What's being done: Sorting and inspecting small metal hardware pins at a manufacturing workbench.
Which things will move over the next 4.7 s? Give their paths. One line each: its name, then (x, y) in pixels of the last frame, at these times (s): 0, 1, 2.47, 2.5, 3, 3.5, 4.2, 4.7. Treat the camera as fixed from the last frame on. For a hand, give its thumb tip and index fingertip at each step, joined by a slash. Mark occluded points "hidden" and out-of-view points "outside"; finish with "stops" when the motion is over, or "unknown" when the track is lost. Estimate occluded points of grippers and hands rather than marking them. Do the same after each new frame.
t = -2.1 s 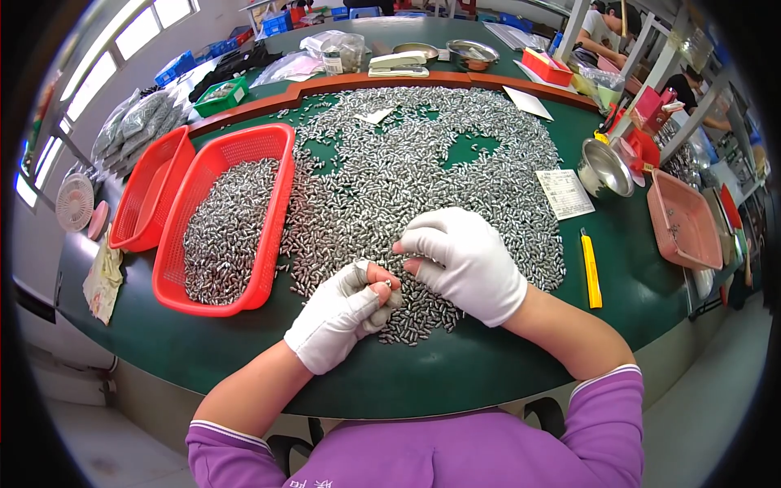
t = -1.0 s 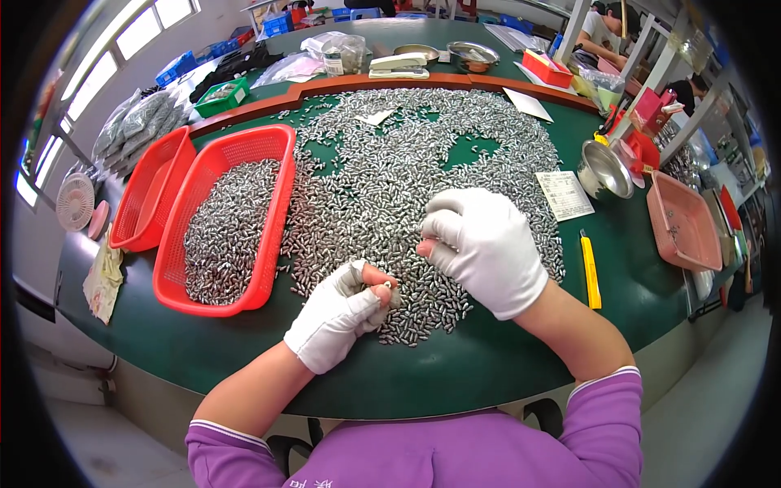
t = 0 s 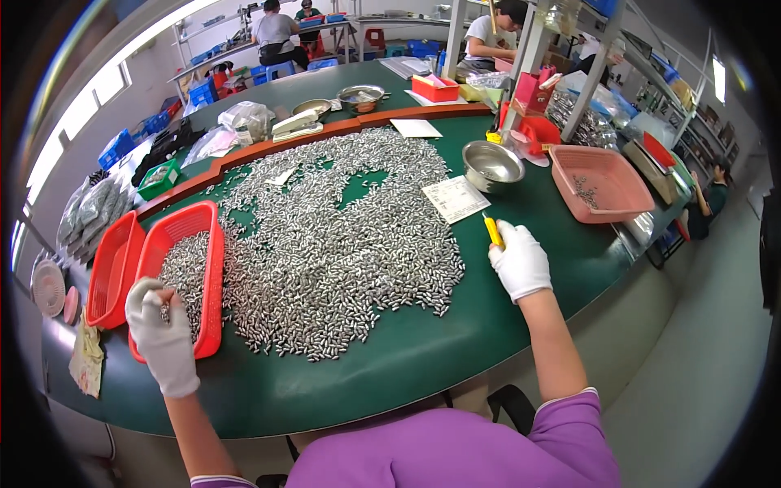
yellow utility knife: (495, 237) (303, 379) (502, 230) (503, 229) (502, 249) stops
small silver metal pin: (255, 319) (292, 379) hidden hidden hidden hidden hidden hidden
left hand: (174, 301)/(166, 298) (287, 385)/(282, 382) (267, 358)/(262, 353) (266, 355)/(263, 351) (274, 294)/(270, 285) (282, 303)/(276, 281) (288, 309)/(297, 302) (295, 308)/(293, 307)
right hand: (491, 248)/(498, 228) (330, 397)/(307, 375) (504, 234)/(504, 222) (502, 234)/(503, 221) (334, 289)/(323, 269) (324, 279)/(327, 274) (301, 295)/(298, 291) (313, 285)/(305, 275)

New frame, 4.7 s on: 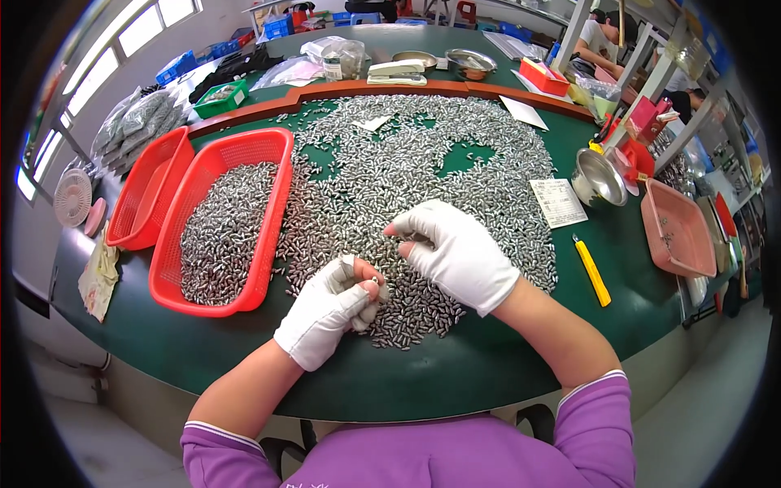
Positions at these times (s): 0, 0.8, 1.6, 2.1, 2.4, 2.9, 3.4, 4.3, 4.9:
yellow utility knife: (592, 271) (592, 271) (592, 271) (592, 271) (592, 271) (592, 271) (592, 271) (465, 378) (393, 372)
small silver metal pin: (376, 279) (382, 280) (372, 274) (377, 273) (376, 270) (375, 268) hidden hidden (354, 364)
left hand: (379, 283)/(372, 279) (376, 286)/(380, 273) (365, 272)/(372, 280) (372, 281)/(369, 281) (368, 275)/(364, 275) (364, 273)/(364, 271) (245, 209)/(247, 209) (345, 374)/(339, 375) (348, 369)/(343, 364)
right hand: (400, 258)/(393, 244) (390, 283)/(390, 270) (389, 269)/(384, 254) (391, 275)/(390, 264) (395, 269)/(393, 260) (394, 271)/(381, 258) (508, 222)/(515, 201) (474, 380)/(464, 343) (408, 386)/(396, 357)

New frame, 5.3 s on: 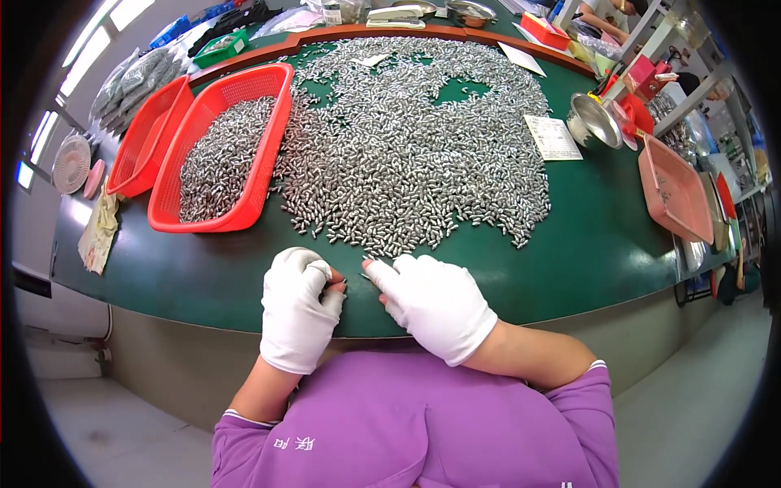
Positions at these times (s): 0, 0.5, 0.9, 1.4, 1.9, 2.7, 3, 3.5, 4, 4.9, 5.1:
yellow utility knife: (372, 265) hidden hidden hidden hidden (540, 180) (584, 194) (586, 211) stops
left hand: (332, 288)/(329, 282) (336, 286)/(328, 283) (338, 286)/(331, 283) (337, 286)/(332, 283) (338, 286)/(332, 283) (315, 255)/(311, 250) (346, 194)/(350, 187) (370, 179)/(376, 154) (368, 184)/(376, 162) (380, 191)/(382, 193) (376, 187)/(378, 189)
right hand: (388, 295)/(376, 269) (374, 299)/(362, 281) (374, 297)/(361, 281) (373, 299)/(362, 284) (371, 296)/(361, 286) (537, 191)/(535, 171) (578, 193)/(582, 181) (417, 179)/(423, 175) (409, 162)/(405, 155) (402, 178)/(390, 157) (398, 185)/(395, 169)

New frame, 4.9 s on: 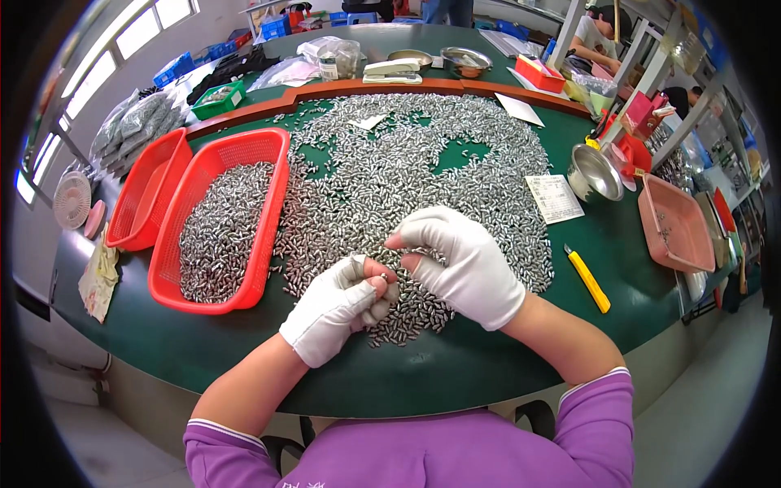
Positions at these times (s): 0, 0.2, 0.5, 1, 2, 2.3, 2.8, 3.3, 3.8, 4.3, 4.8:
yellow utility knife: (588, 279) (588, 279) (588, 279) (588, 279) (588, 279) (588, 279) (588, 269) (414, 373) (373, 365) (373, 365) hidden
small silver metal pin: (384, 277) (383, 273) (389, 282) (387, 281) (356, 248) (273, 217) (315, 299) (355, 362) (360, 363) stops
left hand: (383, 279)/(385, 277) (379, 275)/(381, 274) (388, 283)/(382, 282) (388, 286)/(383, 279) (355, 253)/(361, 249) (277, 221)/(277, 215) (274, 294)/(268, 293) (348, 368)/(346, 364) stops
right hand: (405, 264)/(392, 244) (401, 273)/(397, 260) (396, 285)/(397, 271) (433, 223)/(447, 217) (458, 200)/(479, 177) (558, 219)/(569, 199) (585, 279)/(592, 267) (446, 389)/(420, 358) (398, 385)/(380, 359) stops

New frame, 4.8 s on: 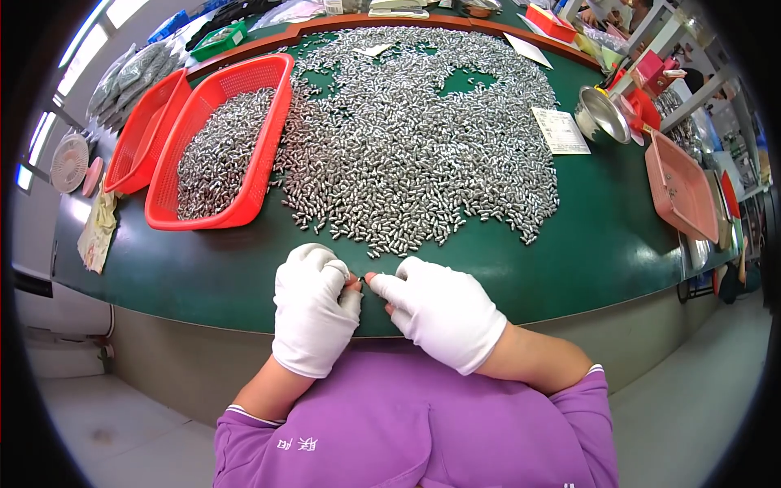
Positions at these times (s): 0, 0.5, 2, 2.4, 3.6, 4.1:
left hand: (348, 287)/(343, 282) (349, 280)/(347, 277) (368, 187)/(380, 174) (375, 187)/(376, 183) (368, 184)/(380, 183) (364, 181)/(380, 179)
right hand: (393, 304)/(377, 276) (425, 281)/(408, 248) (390, 182)/(391, 177) (402, 176)/(396, 155) (414, 173)/(406, 145) (405, 164)/(409, 155)

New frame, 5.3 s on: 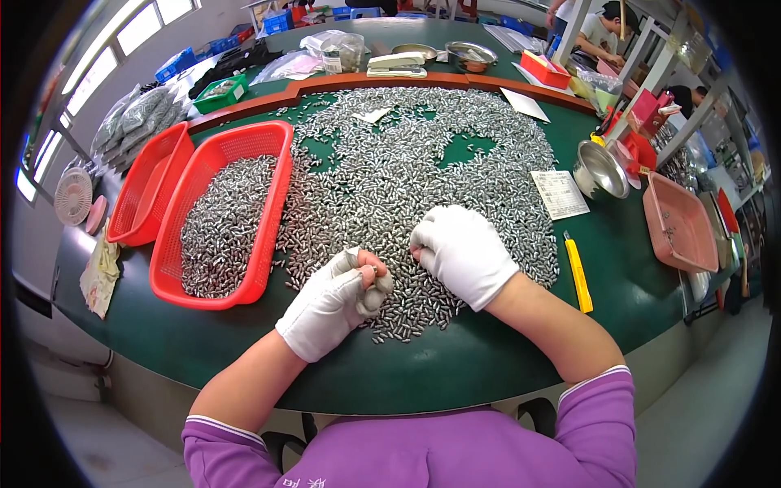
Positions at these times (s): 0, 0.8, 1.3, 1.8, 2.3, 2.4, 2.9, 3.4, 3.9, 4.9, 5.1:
left hand: (368, 269)/(374, 267) (378, 277)/(380, 269) (367, 267)/(375, 268) (374, 278)/(385, 267) (364, 268)/(369, 270) (359, 264)/(368, 271) (360, 269)/(366, 268) (376, 283)/(384, 270) (376, 283)/(377, 271) (362, 267)/(366, 265) (361, 267)/(367, 265)
right hand: (417, 253)/(420, 246) (386, 275)/(381, 267) (413, 259)/(421, 253) (390, 283)/(390, 265) (417, 258)/(413, 237) (416, 258)/(417, 244) (428, 250)/(434, 243) (388, 275)/(389, 266) (385, 280)/(382, 271) (420, 245)/(425, 241) (420, 240)/(425, 237)

